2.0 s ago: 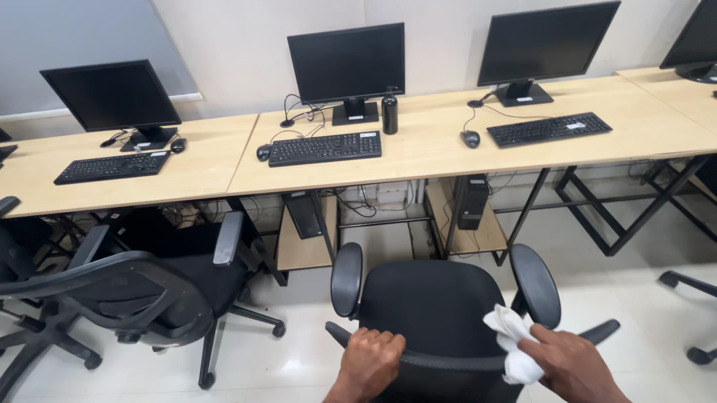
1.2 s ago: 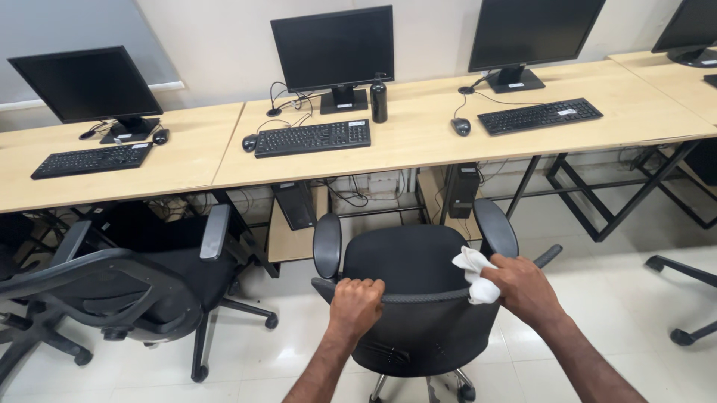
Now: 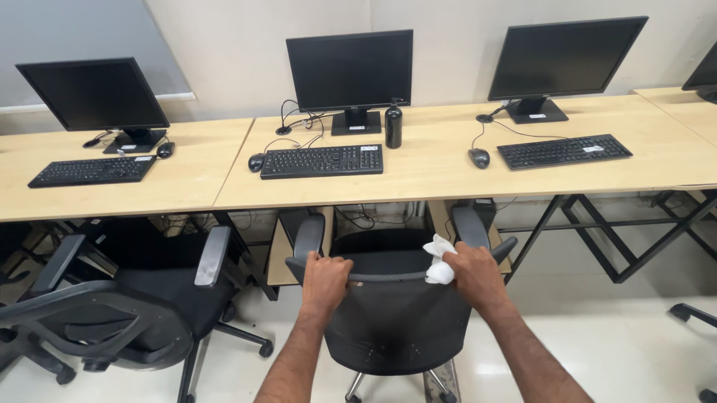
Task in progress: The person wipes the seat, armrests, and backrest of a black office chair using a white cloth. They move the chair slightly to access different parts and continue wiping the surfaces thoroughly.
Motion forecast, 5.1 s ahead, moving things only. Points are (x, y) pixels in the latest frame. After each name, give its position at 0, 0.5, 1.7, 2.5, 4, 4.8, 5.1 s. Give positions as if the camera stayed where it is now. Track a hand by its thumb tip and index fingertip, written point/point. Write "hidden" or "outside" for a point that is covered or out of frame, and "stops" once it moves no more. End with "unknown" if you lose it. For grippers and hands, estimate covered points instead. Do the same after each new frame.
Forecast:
white cloth: (439, 260) (445, 251) (443, 245) (444, 252) outside outside outside
black office chair with chrome base: (394, 297) (397, 291) (397, 289) (396, 301) (436, 268) stops
left hand: (355, 284)/(346, 274) (371, 277)/(353, 268) (372, 278)/(350, 271) (412, 300)/(398, 271) (705, 301)/(699, 275) outside outside
right hand: (450, 269)/(448, 264) (450, 261)/(453, 253) (446, 262)/(449, 247) (460, 286)/(448, 249) outside outside outside

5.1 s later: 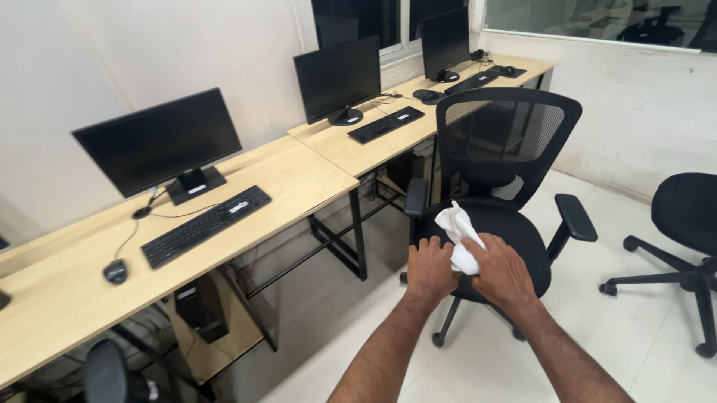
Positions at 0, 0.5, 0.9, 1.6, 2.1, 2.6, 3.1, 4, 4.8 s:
white cloth: (460, 236) (497, 205) (523, 185) (541, 142) (525, 120) (503, 130) (545, 165) (498, 141) (513, 180)
black mesh-back office chair: (493, 213) (493, 213) (493, 213) (493, 213) (493, 213) (459, 205) (475, 206) (475, 210) (479, 238)
left hand: (455, 275)/(445, 255) (490, 240)/(480, 223) (513, 211)/(499, 200) (532, 171)/(526, 158) (527, 149)/(513, 140) (506, 126)/(485, 132) (529, 127)/(494, 140) (525, 197)/(508, 188) (519, 244)/(495, 227)
right hand: (478, 270)/(465, 239) (513, 235)/(503, 208) (539, 210)/(529, 187) (560, 162)/(546, 142) (537, 141)/(529, 120) (504, 148)/(508, 133) (541, 168)/(534, 160) (517, 156)/(502, 145) (521, 196)/(511, 181)

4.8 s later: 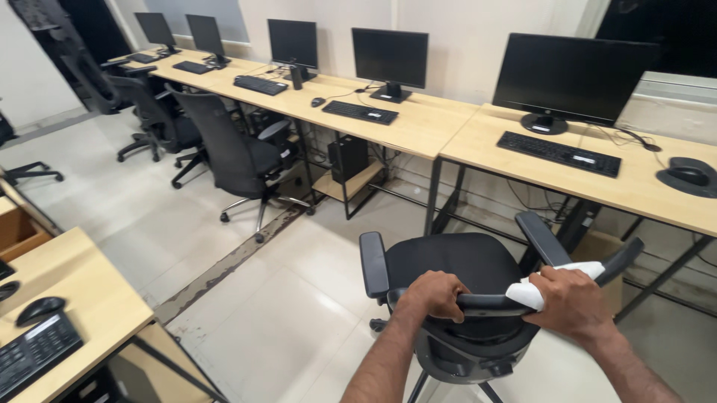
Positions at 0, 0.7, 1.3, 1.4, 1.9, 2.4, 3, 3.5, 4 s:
white cloth: (538, 288) (480, 294) (501, 300) (500, 298) (464, 295) (405, 266) (385, 230) (368, 199) (365, 187)
black mesh-back office chair: (470, 302) (421, 309) (428, 314) (430, 312) (412, 306) (381, 291) (366, 267) (355, 234) (337, 213)
left hand: (453, 321)/(469, 296) (373, 315)/(367, 296) (365, 310)/(350, 291) (363, 309)/(348, 290) (336, 290)/(326, 275) (317, 264)/(319, 248) (302, 235)/(303, 221) (295, 205)/(297, 197) (292, 186)/(294, 180)
right hand: (525, 309)/(530, 284) (466, 324)/(477, 287) (493, 315)/(505, 292) (491, 316)/(501, 290) (459, 311)/(470, 289) (406, 275)/(418, 264) (383, 244)/(395, 224) (367, 210)/(379, 196) (358, 198)/(369, 184)

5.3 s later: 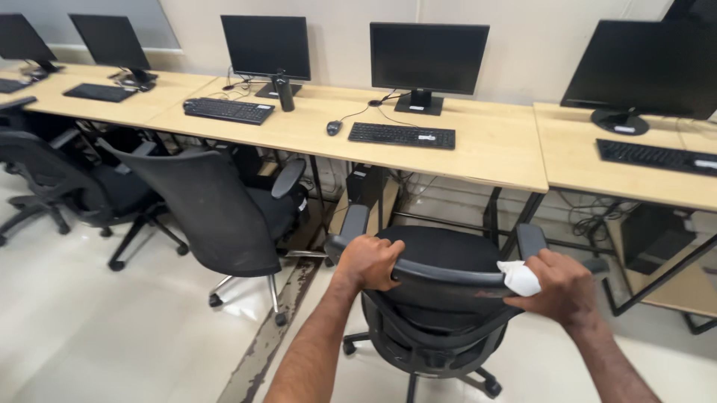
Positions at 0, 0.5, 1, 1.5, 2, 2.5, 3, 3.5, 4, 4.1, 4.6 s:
white cloth: (519, 278) (508, 268) (519, 262) (512, 246) (507, 213) (520, 195) (495, 177) (493, 175) (503, 175) stops
black mesh-back office chair: (437, 300) (437, 286) (430, 277) (426, 257) (429, 230) (441, 217) (441, 210) (443, 212) (447, 216) stops
left hand: (400, 279)/(394, 253) (387, 267)/(390, 245) (400, 263)/(403, 244) (400, 240)/(404, 224) (404, 213)/(410, 197) (423, 202)/(426, 186) (425, 209)/(416, 185) (433, 205)/(422, 177) (432, 199)/(432, 166) (431, 198)/(435, 165) (438, 198)/(436, 172)
right hand: (508, 292)/(533, 276) (498, 282)/(520, 266) (500, 269)/(531, 261) (494, 254)/(523, 244) (487, 223)/(516, 213) (506, 207)/(526, 191) (470, 207)/(487, 173) (469, 206)/(488, 176) (473, 206)/(495, 174) stops

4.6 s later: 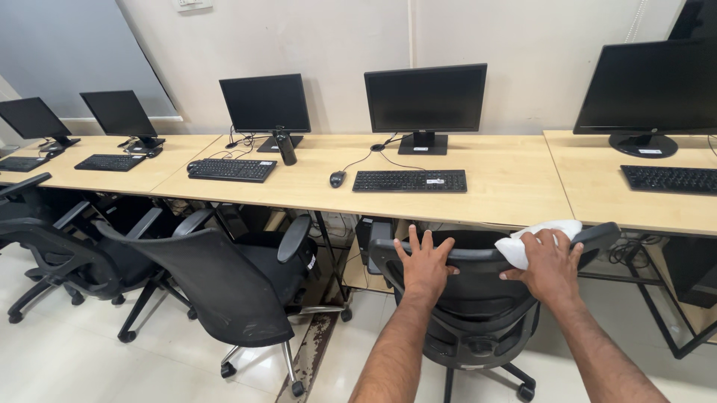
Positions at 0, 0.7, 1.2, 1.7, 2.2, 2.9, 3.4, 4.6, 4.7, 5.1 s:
white cloth: (531, 242) (531, 242) (538, 243) (548, 242) (549, 240) (550, 240) (537, 237) (531, 238) (526, 238) (522, 243)
black mesh-back office chair: (470, 298) (481, 296) (477, 296) (478, 294) (478, 294) (476, 295) (468, 289) (469, 288) (462, 285) (454, 291)
right hand: (503, 278)/(523, 240) (502, 278)/(525, 243) (506, 278)/(530, 244) (511, 279)/(537, 241) (521, 281)/(529, 244) (523, 280)/(532, 243) (508, 275)/(517, 241) (512, 271)/(515, 240) (507, 272)/(512, 241) (504, 276)/(510, 244)

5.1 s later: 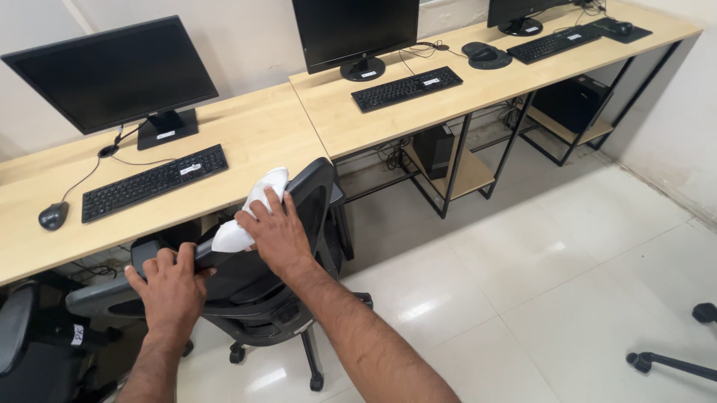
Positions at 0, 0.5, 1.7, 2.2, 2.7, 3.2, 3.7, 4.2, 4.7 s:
white cloth: (251, 208) (257, 213) (591, 259) outside outside outside outside outside outside
black mesh-back office chair: (241, 278) (248, 281) (298, 272) stops
left hand: (209, 271)/(191, 253) (215, 275)/(194, 255) (541, 296)/(559, 270) (672, 321)/(689, 298) outside outside outside outside outside
right hand: (252, 246)/(239, 215) (268, 240)/(246, 221) (596, 298)/(581, 271) outside outside outside outside outside outside

